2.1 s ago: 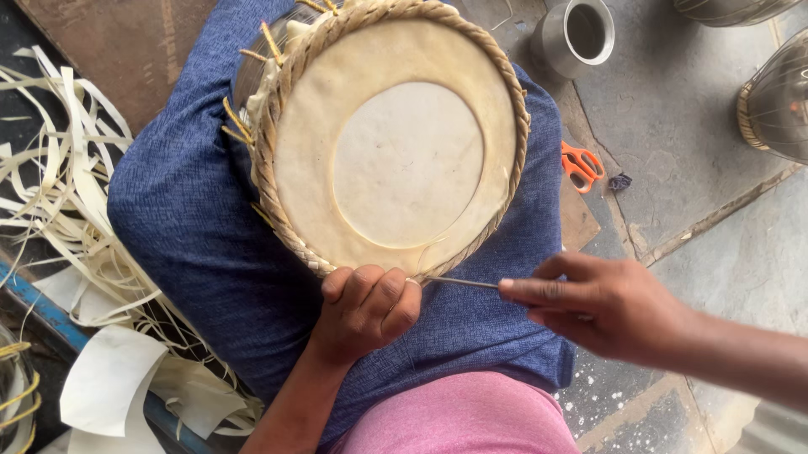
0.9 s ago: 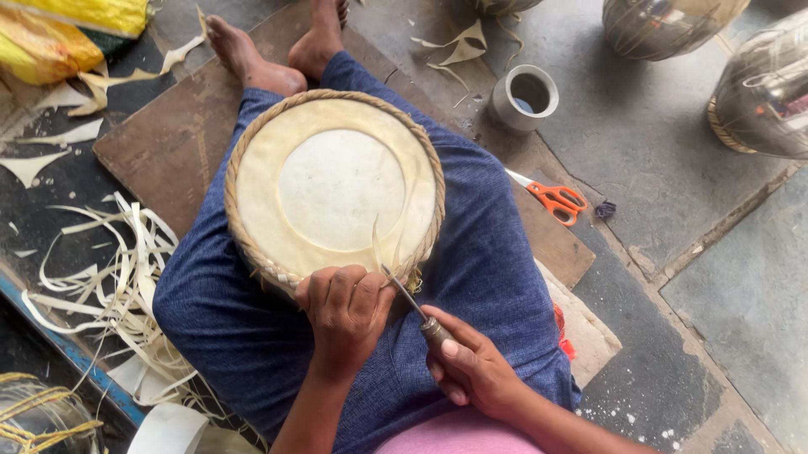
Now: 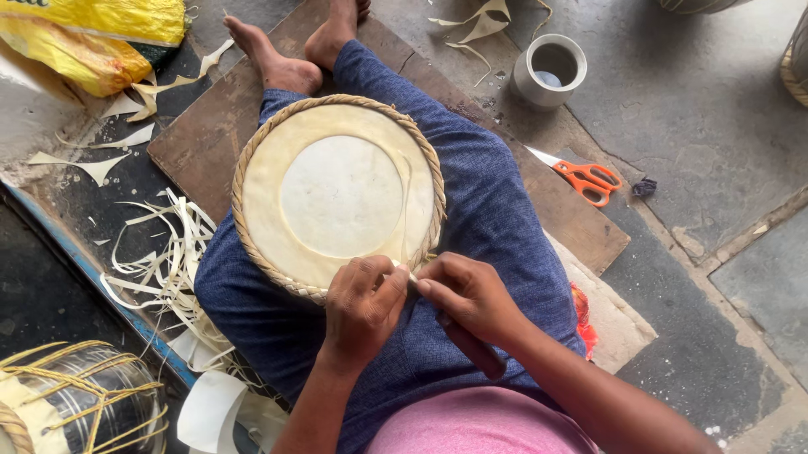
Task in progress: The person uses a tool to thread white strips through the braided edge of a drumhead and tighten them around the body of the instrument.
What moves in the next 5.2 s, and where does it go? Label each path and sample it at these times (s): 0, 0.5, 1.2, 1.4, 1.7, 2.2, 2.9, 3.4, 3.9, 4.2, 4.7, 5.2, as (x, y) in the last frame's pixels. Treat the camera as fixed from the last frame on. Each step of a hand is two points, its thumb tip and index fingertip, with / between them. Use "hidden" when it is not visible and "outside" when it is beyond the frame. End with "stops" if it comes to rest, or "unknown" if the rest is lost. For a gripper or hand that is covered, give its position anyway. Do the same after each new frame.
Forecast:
drum with braided rim: (338, 199) (338, 197) (339, 193) (339, 196) (338, 195) (348, 191) (357, 192) (367, 203) (365, 207) (362, 205) (373, 202) (355, 206)
wooden-handled awl: (457, 333) (448, 331) (430, 326) (431, 326) (432, 325) (583, 316) (648, 266) (614, 270) (614, 270) (614, 270) (614, 270) (652, 272)
short white strip: (404, 270) (394, 274) hidden hidden hidden hidden hidden (419, 300) (417, 311) (414, 314) (413, 298) (398, 303)
left hand: (405, 277)/(406, 266) (399, 269)/(393, 266) (383, 269)/(375, 271) (384, 268)/(377, 272) (392, 263)/(386, 261) (392, 259)/(390, 249) (405, 289)/(402, 261) (409, 311)/(408, 278) (406, 312)/(399, 295) (403, 303)/(395, 298) (408, 311)/(392, 308) (403, 306)/(389, 303)
right hand: (422, 286)/(422, 288) (432, 296)/(434, 277) (426, 338)/(419, 308) (424, 338)/(417, 307) (425, 337)/(417, 305) (573, 338)/(574, 309) (632, 262)/(646, 245) (430, 303)/(430, 320) (425, 323)/(431, 305) (422, 313)/(410, 312) (451, 323)/(445, 326) (640, 283)/(668, 273)

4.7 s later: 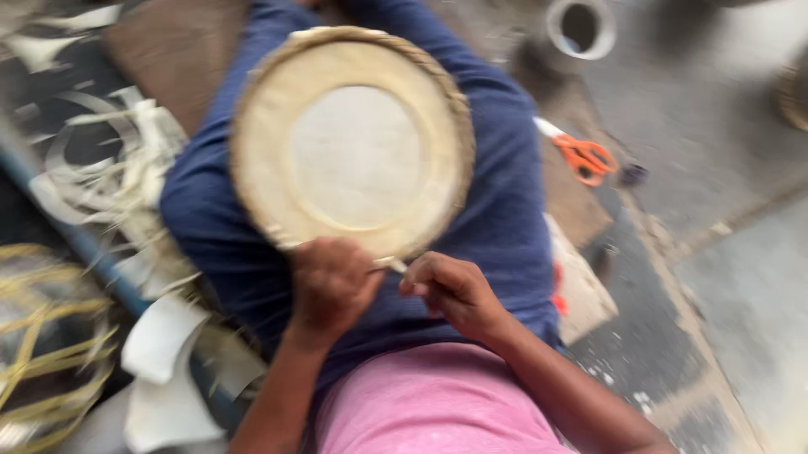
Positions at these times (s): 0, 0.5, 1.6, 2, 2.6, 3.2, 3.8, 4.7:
drum with braided rim: (352, 149) (332, 150) (334, 158) (327, 159) (318, 156) (315, 148) (319, 146) (360, 150)
wooden-handled awl: (606, 256) (607, 253) (488, 280) (430, 296) (446, 279) (457, 285) (411, 300) (446, 321)
long white strip: (411, 201) (411, 201) (411, 201) (411, 201) (411, 201) (411, 201) (411, 201) (429, 242)
left hand: (378, 274)/(364, 270) (375, 268)/(362, 265) (380, 260)/(372, 260) (379, 259)/(370, 261) (373, 248)/(371, 246) (377, 251)/(362, 249) (372, 245)/(355, 236) (408, 215)/(407, 210)
right hand: (425, 290)/(419, 293) (593, 262)/(619, 254) (531, 300)/(556, 272) (483, 330)/(455, 288) (497, 301)/(470, 264) (501, 296)/(486, 257) (434, 298)/(413, 267) (455, 264)/(436, 265)

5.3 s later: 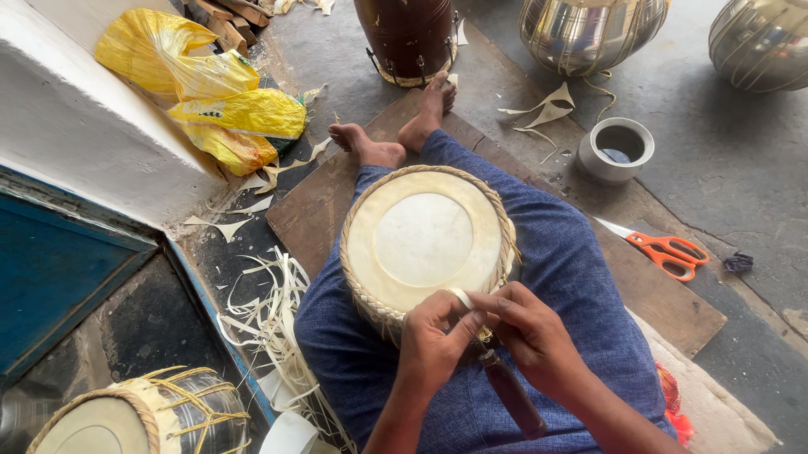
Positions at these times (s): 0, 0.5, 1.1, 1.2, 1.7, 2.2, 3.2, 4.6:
wooden-handled awl: (496, 371) (484, 365) (488, 365) (489, 366) (523, 359) (749, 330) (718, 336) (718, 336)
long white strip: (462, 299) (436, 287) (438, 285) (438, 287) (458, 294) (466, 299) (490, 343) (484, 350)
left hand: (483, 310)/(472, 318) (435, 300)/(423, 305) (432, 296)/(424, 303) (436, 297)/(427, 305) (464, 310)/(454, 307) (470, 322)/(460, 311) (455, 335)/(453, 323) (454, 344)/(454, 325)
right hand: (496, 322)/(469, 294) (492, 378)/(483, 328) (489, 375)/(472, 355) (490, 377)/(471, 356) (527, 392)/(517, 358) (736, 341)/(757, 314) (537, 366)/(540, 388) (497, 372)/(497, 388)

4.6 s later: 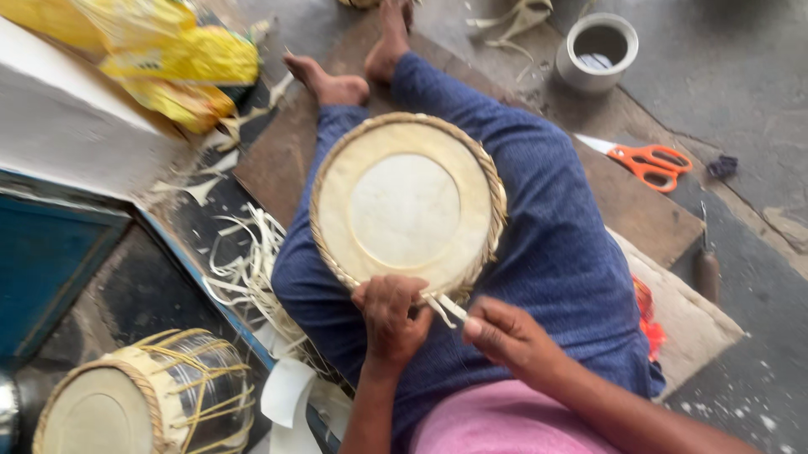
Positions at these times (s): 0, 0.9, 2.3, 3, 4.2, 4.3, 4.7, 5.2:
drum with braided rim: (408, 211) (413, 229) (375, 232) (376, 220) (387, 224) (388, 224) (385, 226) (379, 216)
wooden-handled awl: (707, 265) (732, 264) (445, 235) (452, 292) (461, 296) (461, 296) (461, 296) (446, 282)
short white strip: (441, 313) (441, 313) (441, 313) (441, 313) (404, 262) (405, 263) (400, 263) (387, 269)
long white strip: (454, 309) (322, 232) stops
left hand: (428, 301)/(424, 284) (369, 186)/(356, 201) (399, 203)/(369, 198) (417, 261)/(416, 253) (410, 255)/(403, 254) (411, 255)/(402, 256) (417, 249)/(407, 251) (410, 238)/(402, 234)
right hand: (471, 326)/(472, 341) (714, 265)/(733, 264) (451, 253)/(443, 211) (468, 314)/(458, 274) (447, 250)/(447, 247) (448, 251)/(448, 247) (439, 249)/(437, 233) (445, 277)/(461, 252)

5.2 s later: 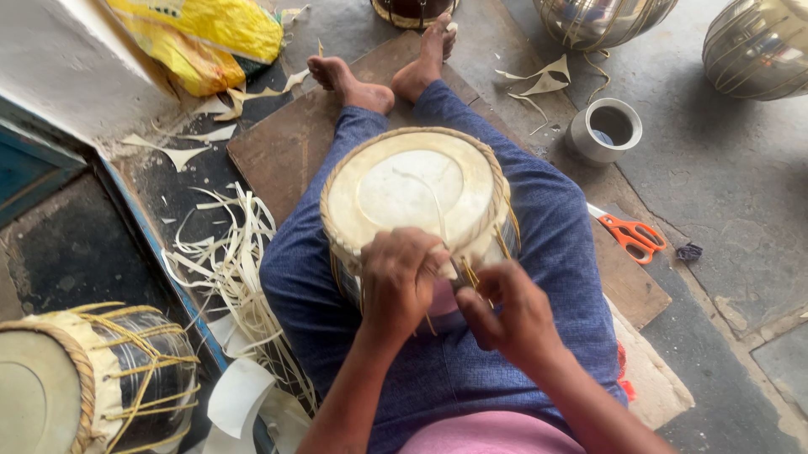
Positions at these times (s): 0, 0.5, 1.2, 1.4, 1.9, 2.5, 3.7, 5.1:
drum with braided rim: (419, 221) (424, 212) (429, 226) (430, 221) (422, 228) (434, 243) (430, 225) (407, 235)
wooden-handled awl: (470, 300) (479, 272) (696, 351) (696, 351) (696, 351) (696, 351) (519, 285) (477, 326)
short white strip: (447, 269) (434, 231) (428, 239) (436, 247) (443, 253) hidden hidden hidden
long white strip: (432, 195) (432, 195) (432, 195) (432, 195) (432, 195) (432, 195) (432, 195) (465, 300)
left hand: (445, 250)/(438, 244) (434, 211)/(423, 198) (425, 246)/(420, 234) (431, 248)/(425, 235) (434, 252)/(427, 233) (433, 243)/(415, 223) (448, 211)/(423, 199) (440, 275)/(441, 276)
right hand: (461, 297)/(481, 277) (474, 314)/(470, 288) (600, 271)/(607, 255) (450, 257)/(463, 246) (450, 263)/(468, 255) (548, 293)/(542, 287) (516, 307)/(517, 260) (500, 309)/(495, 286)

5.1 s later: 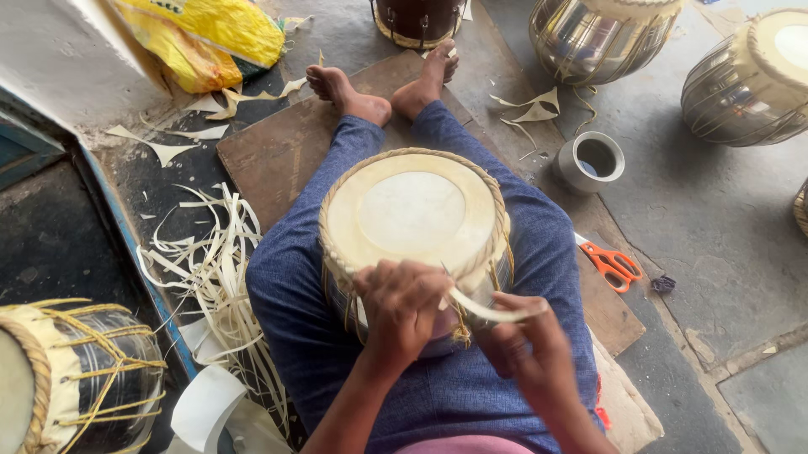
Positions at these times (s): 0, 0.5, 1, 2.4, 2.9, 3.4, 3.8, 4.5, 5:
drum with braided rim: (415, 242) (412, 234) (432, 235) (417, 233) (420, 234) (423, 240) (419, 227) (445, 242) (440, 240)
wooden-handled awl: (480, 334) (480, 334) (480, 334) (480, 334) (480, 334) (474, 361) (541, 402) (696, 384) (696, 384)
long white strip: (486, 311) (466, 330) (468, 283) (434, 274) (451, 282) (454, 266) (462, 269) (474, 272) (508, 308)
left hand: (447, 285)/(448, 286) (447, 299)/(442, 296) (465, 311)/(451, 291) (443, 288)/(434, 287) (452, 293)/(440, 292) (456, 298)/(449, 278) (421, 246)/(412, 247) (451, 306)/(441, 270) (455, 299)/(453, 290)
right hand: (503, 322)/(498, 299) (496, 365)/(488, 358) (480, 312)/(459, 283) (462, 294)/(455, 280) (460, 297)/(470, 286) (456, 365)/(454, 333) (525, 412)/(521, 389) (543, 311)/(539, 295) (491, 322)/(506, 325)

